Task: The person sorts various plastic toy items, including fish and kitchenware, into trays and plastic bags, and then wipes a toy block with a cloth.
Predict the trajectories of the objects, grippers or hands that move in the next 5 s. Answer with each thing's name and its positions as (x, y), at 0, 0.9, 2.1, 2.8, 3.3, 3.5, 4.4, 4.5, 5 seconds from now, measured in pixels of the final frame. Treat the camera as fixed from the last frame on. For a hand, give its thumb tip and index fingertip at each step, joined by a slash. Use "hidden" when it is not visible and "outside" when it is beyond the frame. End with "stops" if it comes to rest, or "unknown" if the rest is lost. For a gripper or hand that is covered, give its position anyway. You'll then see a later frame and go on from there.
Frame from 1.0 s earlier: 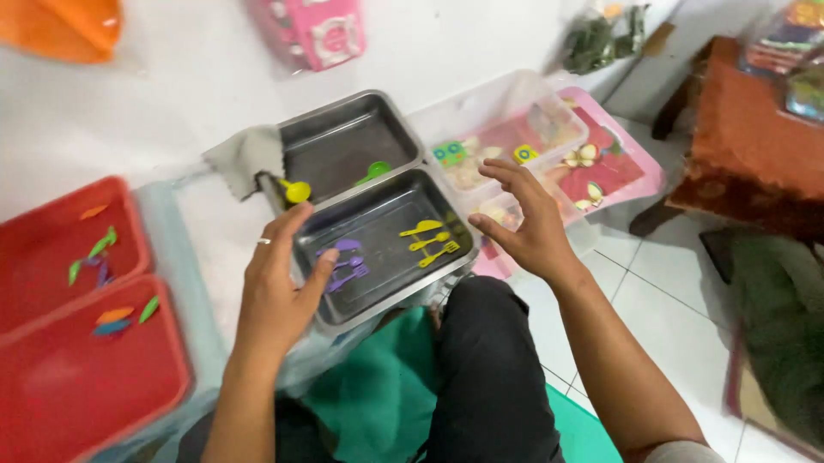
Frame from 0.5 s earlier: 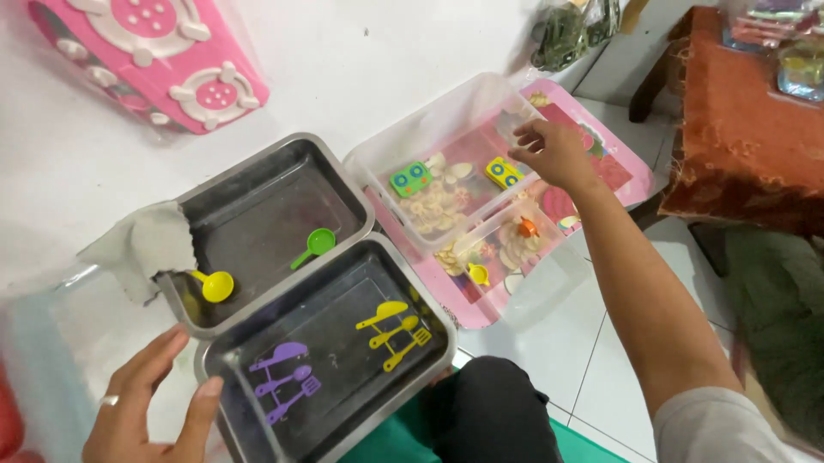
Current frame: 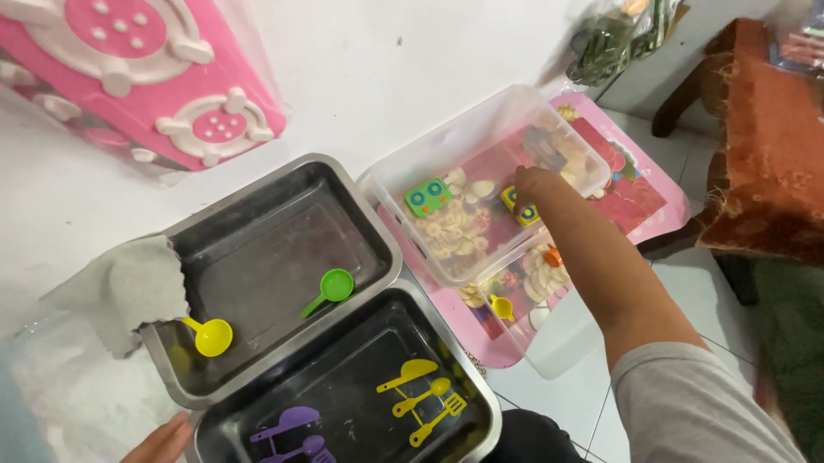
yellow toy stove block with blue rings: (520, 205) outside outside outside outside outside outside outside outside
grey wiping cloth: (126, 288) (126, 288) (235, 380) (246, 367) (241, 370) (248, 361) (224, 408) (225, 405) (245, 377)
left hand: (191, 461)/(197, 426) outside outside/(6, 444) outside/(122, 420) outside/(112, 409) outside/(100, 419) outside outside outside/(13, 450)
right hand: (520, 218)/(523, 182) (123, 405)/(128, 367) outside outside outside outside outside outside outside

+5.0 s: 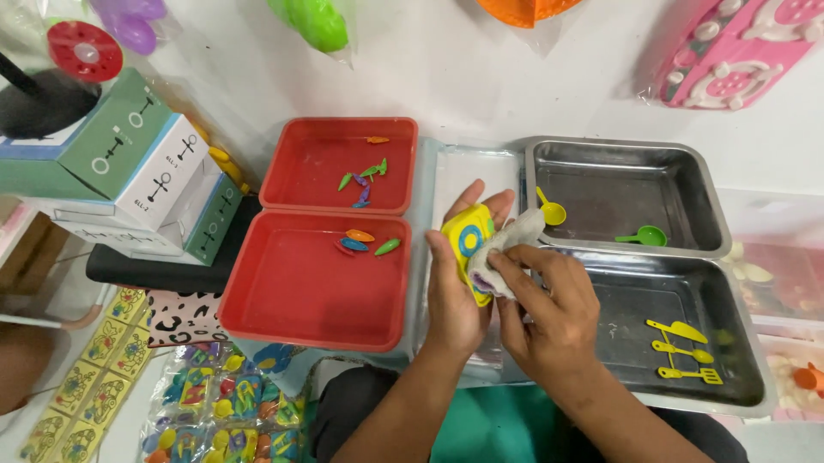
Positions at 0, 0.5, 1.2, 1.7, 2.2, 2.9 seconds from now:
yellow toy stove block with blue rings: (472, 252) (511, 282) (463, 250) (450, 233) (445, 240) (436, 250)
grey wiping cloth: (505, 252) (536, 245) (501, 249) (477, 258) (508, 246) (483, 259)
left hand: (426, 237)/(478, 185) (497, 230)/(558, 246) (422, 218)/(467, 184) (383, 233)/(463, 198) (473, 243)/(524, 213) (387, 214)/(437, 183)
right hand: (505, 293)/(491, 257) (533, 262)/(520, 239) (501, 294)/(487, 262) (474, 317)/(458, 280) (504, 283)/(484, 254) (483, 306)/(475, 281)

